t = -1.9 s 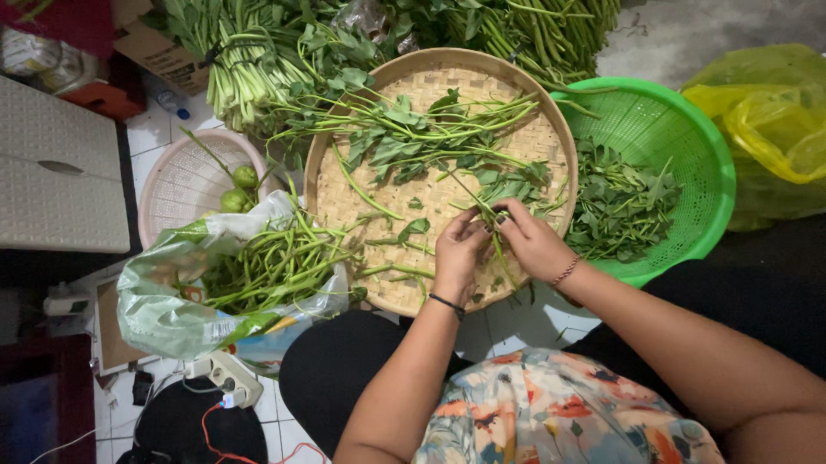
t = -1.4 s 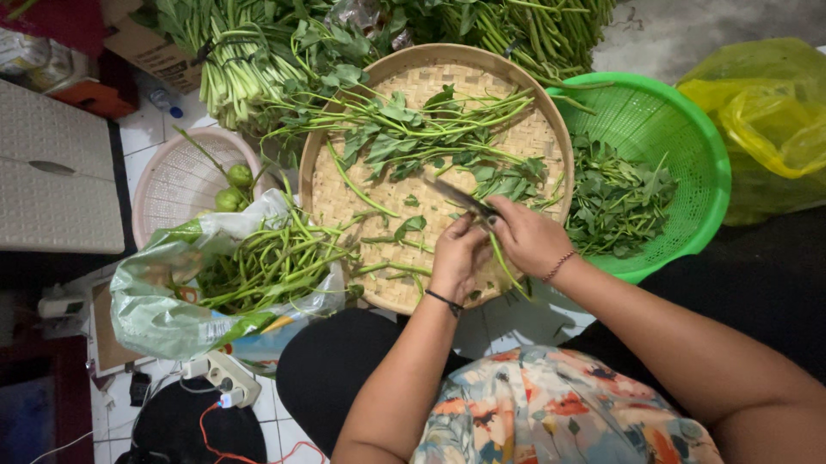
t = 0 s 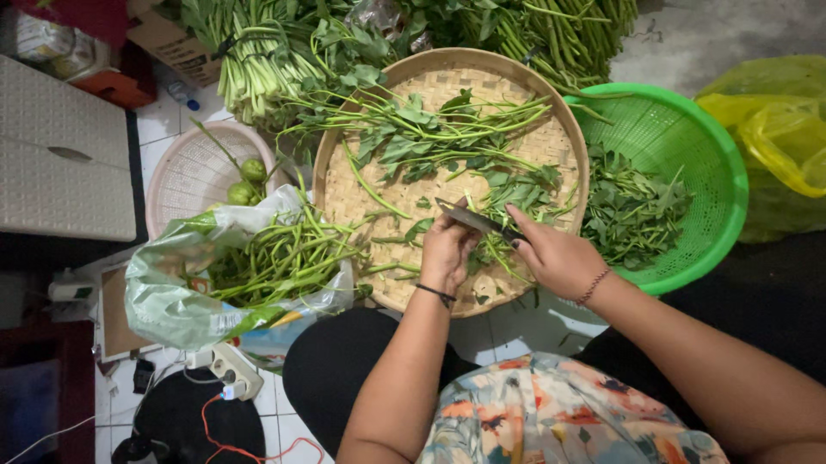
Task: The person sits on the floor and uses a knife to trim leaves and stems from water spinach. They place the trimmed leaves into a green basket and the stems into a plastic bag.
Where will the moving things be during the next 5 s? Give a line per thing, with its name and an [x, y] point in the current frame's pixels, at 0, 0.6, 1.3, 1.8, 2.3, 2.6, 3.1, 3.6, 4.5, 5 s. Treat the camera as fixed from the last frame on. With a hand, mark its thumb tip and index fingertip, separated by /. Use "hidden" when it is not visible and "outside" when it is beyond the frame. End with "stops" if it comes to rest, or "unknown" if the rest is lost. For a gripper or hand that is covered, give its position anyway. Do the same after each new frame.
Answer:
short water spinach stem: [493, 245] [503, 252] [491, 240] [504, 246] [496, 241] [486, 248] [496, 238] [508, 256] [498, 235] [485, 240]
left hand: [469, 221]/[467, 201] [487, 226]/[489, 211] [471, 225]/[467, 200] [484, 227]/[485, 211] [479, 229]/[478, 211] [475, 221]/[478, 205] [485, 233]/[484, 208] [501, 240]/[503, 229] [488, 232]/[488, 214] [478, 226]/[478, 213]

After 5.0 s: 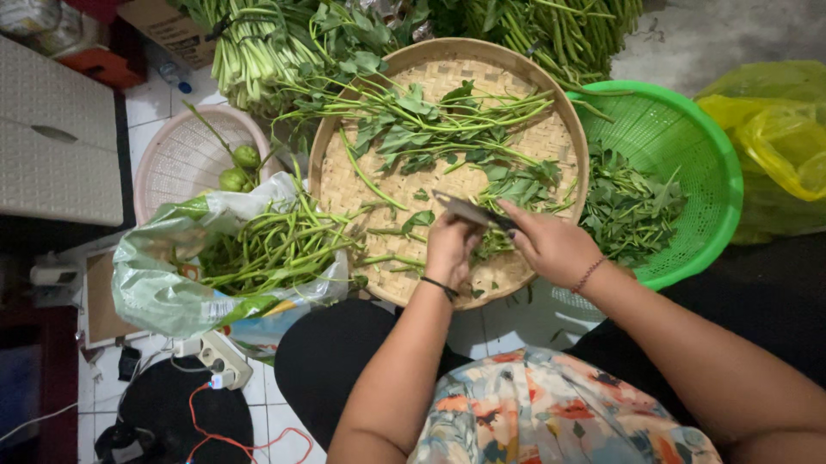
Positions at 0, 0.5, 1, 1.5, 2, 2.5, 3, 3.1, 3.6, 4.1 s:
knife with wooden handle: [501, 223] [496, 229] [526, 185] [524, 144] [579, 75] [563, 127] [509, 155] [503, 194] [497, 207] [498, 197]
short water spinach stem: [480, 232] [482, 212] hidden hidden hidden hidden hidden hidden hidden hidden
long leafy water spinach stalk: hidden hidden hidden [483, 131] [479, 129] [489, 195] [449, 231] [453, 233] [455, 235] [451, 226]
left hand: [474, 218]/[474, 205] [477, 226]/[478, 203] [491, 223]/[491, 203] [478, 208]/[475, 192] [441, 193]/[439, 176] [427, 207]/[424, 185] [445, 221]/[446, 203] [449, 222]/[449, 206] [453, 219]/[460, 208] [446, 213]/[443, 197]
right hand: [514, 238]/[501, 198] [508, 244]/[493, 204] [516, 190]/[513, 167] [526, 159]/[528, 144] [544, 113]/[546, 85] [545, 173]/[527, 135] [510, 143]/[476, 159] [516, 173]/[479, 194] [505, 189]/[492, 207] [495, 183]/[493, 207]

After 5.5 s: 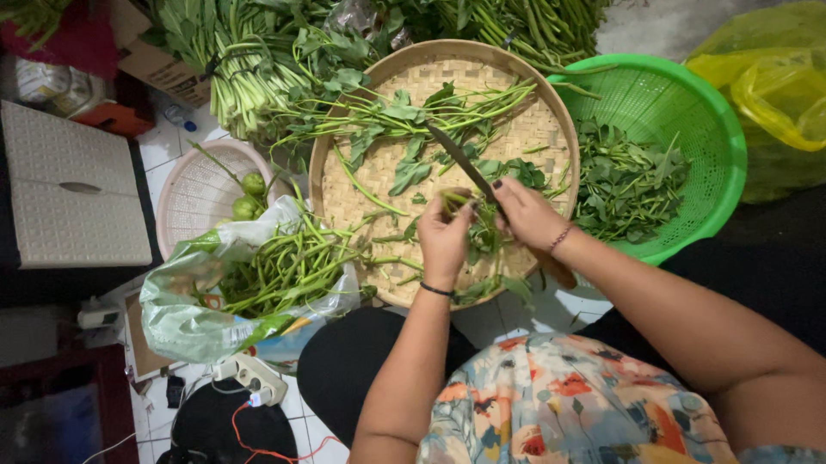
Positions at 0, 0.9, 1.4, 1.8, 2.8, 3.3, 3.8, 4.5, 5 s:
long leafy water spinach stalk: [475, 219] [459, 211] [466, 220] [480, 222] [458, 222] [402, 209] [440, 209] [457, 207] [459, 203]
left hand: [467, 204]/[464, 191] [453, 207]/[449, 195] [461, 211]/[456, 191] [477, 220]/[470, 203] [455, 213]/[458, 211] [422, 202]/[417, 197] [449, 208]/[448, 193] [462, 210]/[457, 201] [467, 209]/[460, 203]
right hand: [499, 189]/[494, 201] [495, 193]/[493, 204] [502, 181]/[489, 186] [496, 195]/[485, 206] [486, 223]/[485, 217] [498, 198]/[475, 194] [495, 189]/[502, 191] [500, 179]/[500, 179] [502, 182]/[490, 176]

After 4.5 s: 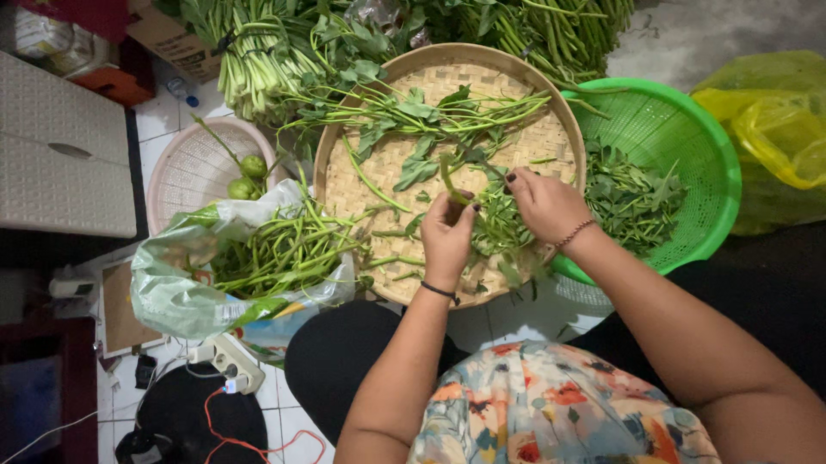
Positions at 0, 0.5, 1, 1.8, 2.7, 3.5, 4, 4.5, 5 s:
knife with wooden handle: [508, 183] [505, 185] [495, 202] [497, 209] [494, 202] [474, 220] [488, 205] [498, 202] [502, 194]
long leafy water spinach stalk: [467, 204] [468, 201] [490, 201] [465, 200] [440, 204] [487, 240] [498, 226] [496, 216] [480, 213]
left hand: [472, 207]/[469, 198] [476, 207]/[470, 200] [488, 216]/[484, 208] [457, 204]/[452, 192] [440, 205]/[438, 188] [473, 226]/[477, 216] [485, 215]/[493, 207] [483, 206]/[487, 186] [466, 193]/[462, 170]
right hand: [515, 180]/[513, 180] [515, 183]/[503, 177] [502, 196]/[499, 209] [487, 225]/[490, 224] [506, 211]/[493, 197] [491, 232]/[467, 201] [503, 217]/[481, 188] [511, 212]/[498, 182] [509, 207]/[496, 176]

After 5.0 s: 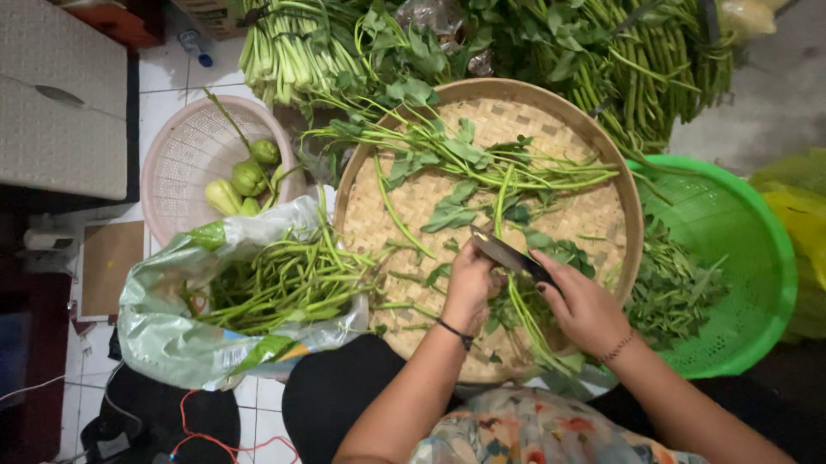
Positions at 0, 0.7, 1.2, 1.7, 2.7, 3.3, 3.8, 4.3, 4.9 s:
knife with wooden handle: [538, 272] [473, 317] [410, 308] [414, 274] [547, 295] [545, 310] [545, 304] [550, 295] [547, 310]
long leafy water spinach stalk: [507, 277] [469, 302] [430, 314] [429, 297] [536, 331] [532, 322] [537, 337] [539, 341] [524, 313]
left hand: [497, 253]/[496, 227] [453, 284]/[457, 268] [416, 298]/[417, 277] [405, 287]/[404, 268] [526, 292]/[532, 280] [512, 282]/[512, 255] [525, 294]/[529, 281] [531, 306]/[537, 280] [505, 277]/[505, 252]
right hand: [544, 288]/[536, 251] [484, 332]/[466, 292] [427, 322]/[405, 285] [424, 287]/[411, 252] [557, 312]/[553, 272] [552, 328]/[549, 282] [555, 322]/[547, 279] [557, 314]/[551, 277] [552, 324]/[553, 281]

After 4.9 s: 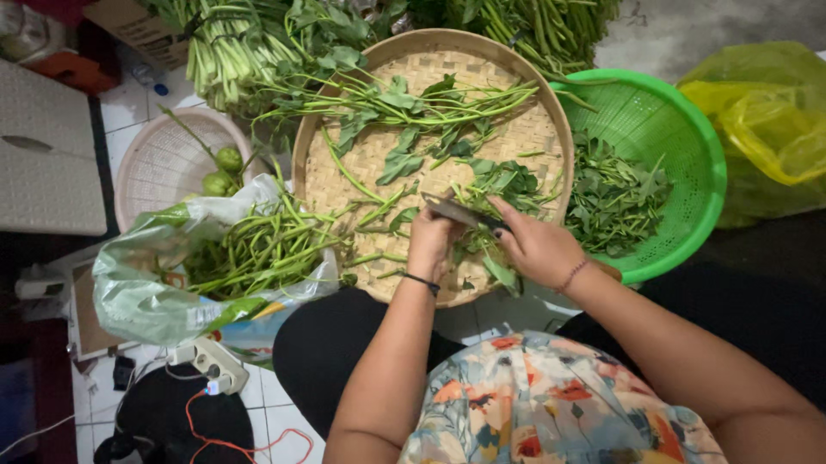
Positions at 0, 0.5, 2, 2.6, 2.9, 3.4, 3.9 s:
long leafy water spinach stalk: [485, 245] [492, 255] [475, 237] [486, 242] [490, 233] [473, 228] [501, 255]
left hand: [460, 215]/[457, 194] [472, 221]/[472, 203] [465, 215]/[463, 194] [479, 223]/[473, 208] [484, 224]/[478, 209] [456, 214]/[454, 196] [482, 226]/[484, 212]
right hand: [499, 235]/[493, 196] [499, 235]/[487, 198] [512, 205]/[503, 218] [506, 209]/[490, 213] [507, 208]/[499, 222] [498, 236]/[489, 203] [494, 224]/[483, 190]

